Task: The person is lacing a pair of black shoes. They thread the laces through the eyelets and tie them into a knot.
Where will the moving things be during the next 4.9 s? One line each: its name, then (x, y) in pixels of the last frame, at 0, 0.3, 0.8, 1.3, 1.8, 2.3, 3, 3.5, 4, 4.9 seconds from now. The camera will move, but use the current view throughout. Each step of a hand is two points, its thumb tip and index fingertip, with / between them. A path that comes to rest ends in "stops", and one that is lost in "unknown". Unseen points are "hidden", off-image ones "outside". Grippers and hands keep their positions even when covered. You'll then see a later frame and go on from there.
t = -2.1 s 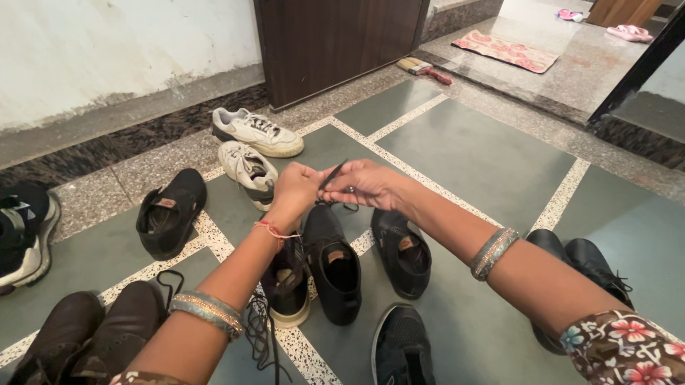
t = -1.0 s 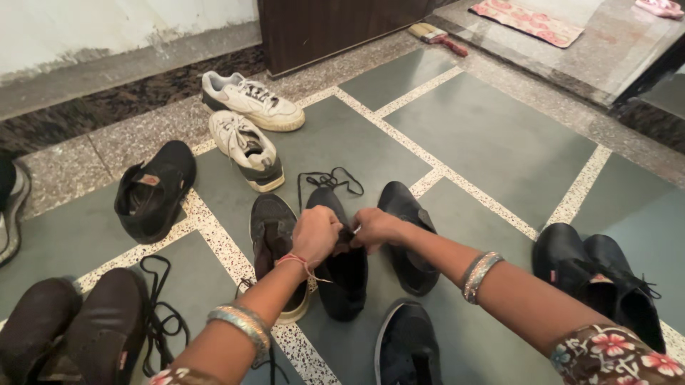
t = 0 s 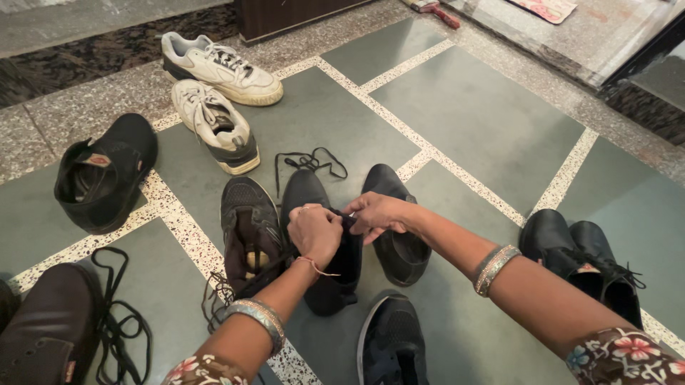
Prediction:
black shoe with tan tongue label: (324, 246) (322, 247) (325, 246) (325, 246) (325, 246) (335, 245) (332, 248) (331, 250) (333, 249) (319, 262)
black shoelace: (346, 219) (343, 220) (349, 206) (399, 180) (393, 186) (347, 206) (311, 228) (314, 234) (312, 225) (260, 194)
left hand: (340, 220)/(337, 223) (335, 220)/(332, 221) (303, 181)/(300, 188) (276, 154)/(272, 161) (269, 178)/(272, 179) (337, 237)/(313, 227) (310, 238)/(307, 232) (309, 235)/(309, 237) (296, 226)/(298, 225) (193, 118)/(185, 134)
right hand: (351, 231)/(339, 218) (350, 218)/(345, 220) (401, 175)/(399, 172) (539, 82)/(521, 98) (521, 53)/(511, 55) (347, 183)/(344, 183) (324, 225)/(323, 224) (322, 228)/(323, 227) (329, 223)/(325, 212) (278, 193)/(280, 191)

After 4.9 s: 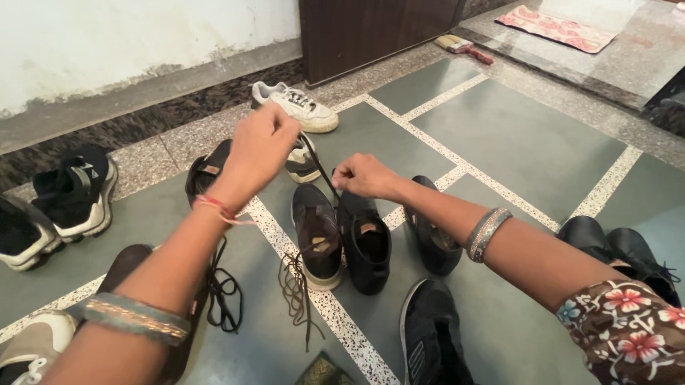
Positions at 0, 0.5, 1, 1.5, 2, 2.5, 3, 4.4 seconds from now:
black shoelace: (325, 178) (310, 247) (305, 211) (337, 152) (365, 184) (377, 213) (380, 215) (387, 208)
left hand: (294, 123)/(288, 133) (288, 272)/(277, 278) (304, 231)/(284, 241) (336, 97)/(350, 111) (363, 151)/(366, 158) (369, 206)/(369, 210) (371, 212)/(370, 216) (345, 199)/(346, 201)
right hand: (336, 183)/(337, 183) (324, 231)/(322, 229) (302, 184)/(314, 194) (339, 151)/(342, 163) (373, 202)/(380, 199) (389, 221)/(384, 217) (389, 222)/(382, 216) (431, 165)/(437, 176)

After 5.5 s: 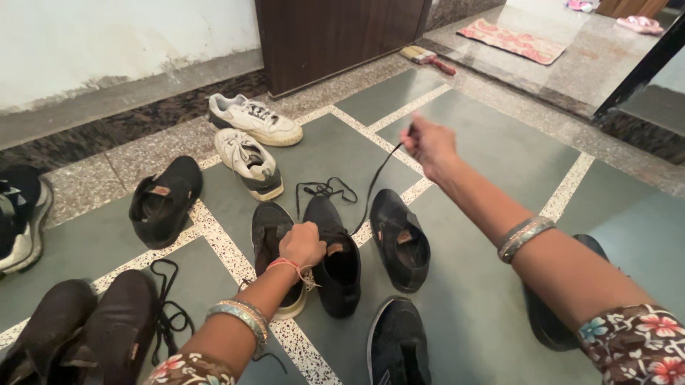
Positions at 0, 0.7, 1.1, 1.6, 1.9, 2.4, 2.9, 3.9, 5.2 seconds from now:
black shoe with tan tongue label: (333, 257) (333, 257) (332, 260) (331, 257) (329, 254) (329, 257) (312, 271) (312, 271) (319, 263)
black shoelace: (368, 200) (317, 244) (318, 249) (316, 245) (305, 232) (269, 233) (266, 238) (282, 189) (338, 249)
left hand: (326, 245)/(312, 240) (314, 254)/(311, 253) (317, 256)/(313, 253) (303, 249)/(306, 248) (275, 231)/(274, 222) (208, 212)/(211, 210) (223, 243)/(219, 249) (278, 178)/(286, 191) (327, 252)/(327, 255)
right hand: (416, 115)/(412, 128) (330, 236)/(330, 236) (326, 246)/(328, 245) (325, 249)/(326, 240) (346, 247)/(339, 224) (356, 252)/(341, 231) (294, 232)/(293, 228) (276, 178)/(283, 192) (348, 259)/(344, 252)

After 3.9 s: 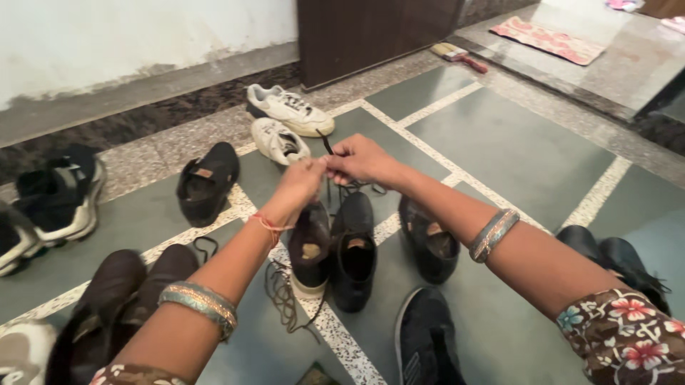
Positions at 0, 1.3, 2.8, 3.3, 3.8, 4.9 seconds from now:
black shoe with tan tongue label: (352, 251) (360, 242) (357, 238) (358, 236) (376, 232) (376, 232)
black shoelace: (329, 171) (375, 233) (381, 237) (379, 234) (385, 226) (395, 220)
left hand: (326, 160)/(331, 173) (365, 235)/(365, 237) (378, 240)/(376, 242) (377, 236)/(375, 235) (352, 223)/(353, 217) (332, 235)/(329, 231)
right hand: (325, 160)/(330, 173) (385, 243)/(380, 237) (386, 248)/(375, 239) (386, 236)/(385, 238) (414, 196)/(413, 207) (470, 161)/(466, 163)

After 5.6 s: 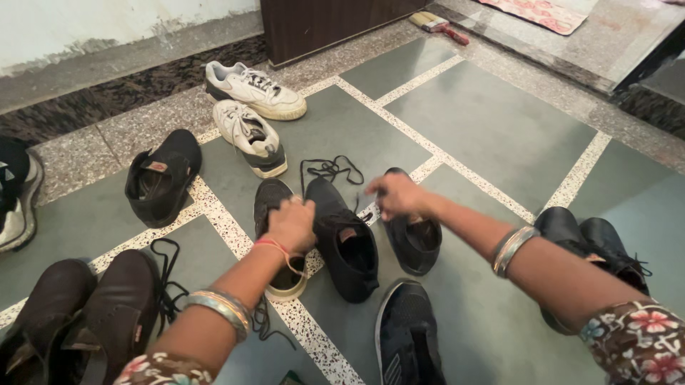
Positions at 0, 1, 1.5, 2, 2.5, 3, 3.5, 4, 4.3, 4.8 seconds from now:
black shoelace: (342, 219) (343, 211) (360, 194) (343, 193) (343, 188) (348, 195) (344, 208) (350, 203) (348, 218) (350, 217)
left hand: (311, 235)/(310, 206) (326, 204)/(318, 205) (348, 208)/(350, 206) (344, 181)/(335, 185) (324, 168)/(334, 183) (346, 199)/(339, 206) (345, 203)/(335, 211) (343, 197)/(332, 209) (320, 225)/(311, 225) (329, 232)/(332, 224)
right hand: (382, 203)/(368, 193) (366, 203)/(363, 199) (344, 163)/(341, 159) (353, 196)/(353, 185) (353, 182)/(345, 185) (357, 154)/(353, 152) (343, 217)/(350, 214) (369, 197)/(365, 192) (395, 201)/(394, 199) (375, 220)/(372, 214)

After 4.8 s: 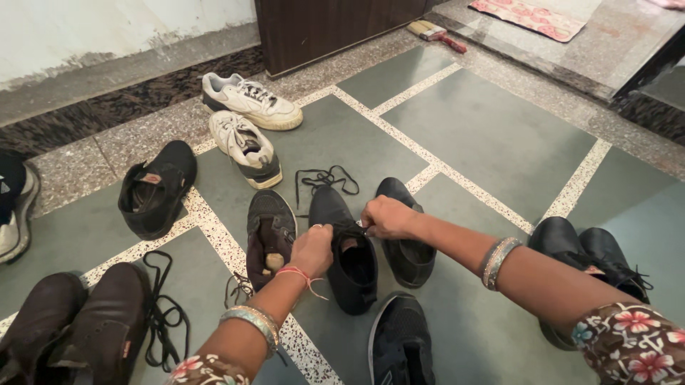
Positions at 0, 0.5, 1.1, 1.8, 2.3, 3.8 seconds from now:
left hand: (325, 245)/(328, 236) (328, 228)/(327, 222) (348, 226)/(347, 223) (339, 215)/(334, 220) (334, 219)/(342, 216) (341, 226)/(339, 230)
right hand: (371, 233)/(368, 227) (374, 220)/(372, 214) (344, 212)/(340, 203) (339, 240)/(348, 220) (343, 223)/(342, 223) (352, 230)/(350, 227)

